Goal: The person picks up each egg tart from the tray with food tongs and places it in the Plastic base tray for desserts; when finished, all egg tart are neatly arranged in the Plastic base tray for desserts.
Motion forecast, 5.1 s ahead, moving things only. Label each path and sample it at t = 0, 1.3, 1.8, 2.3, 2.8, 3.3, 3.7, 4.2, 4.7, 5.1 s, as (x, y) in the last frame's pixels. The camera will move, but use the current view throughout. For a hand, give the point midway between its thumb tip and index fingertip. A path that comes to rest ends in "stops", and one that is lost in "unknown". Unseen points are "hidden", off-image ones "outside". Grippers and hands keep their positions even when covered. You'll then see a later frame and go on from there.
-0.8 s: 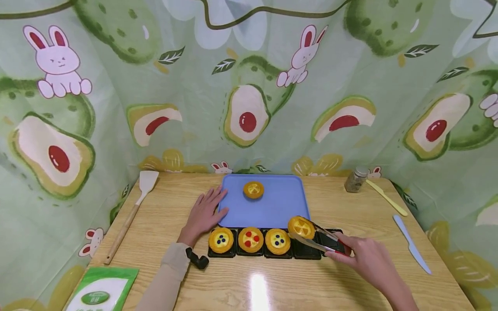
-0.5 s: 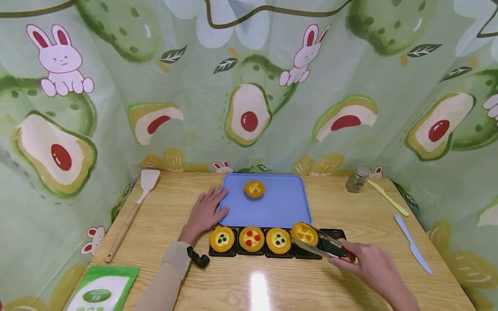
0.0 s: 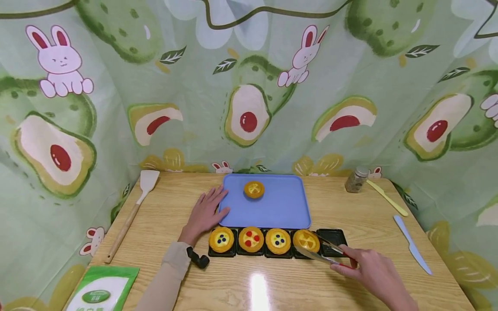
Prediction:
metal tongs with red handles: (330, 254) (327, 238) (315, 218) (299, 208) (282, 201) (274, 198) (273, 199) (273, 199) (274, 202) (275, 202)
right hand: (331, 255) (330, 243) (318, 222) (304, 215) (292, 211) (280, 206) (278, 206) (279, 206) (281, 210) (284, 210)

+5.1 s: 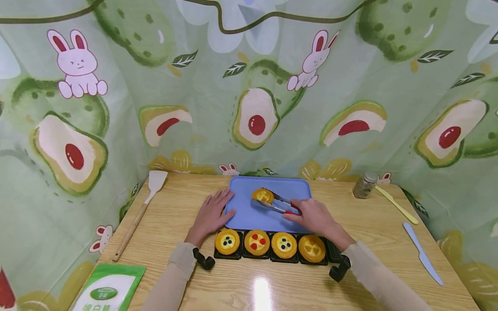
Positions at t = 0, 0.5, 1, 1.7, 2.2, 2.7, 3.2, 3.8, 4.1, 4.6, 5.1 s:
metal tongs with red handles: (282, 206) (287, 208) (304, 219) (345, 246) (366, 263) (368, 269) (368, 266) (388, 244) stops
egg tart with yellow fruit pieces: (263, 197) (267, 199) (281, 207) (321, 227) (342, 241) (344, 247) stops
right hand: (290, 214) (296, 217) (311, 230) (349, 255) (370, 278) (371, 283) (372, 282) (384, 257) (384, 248) stops

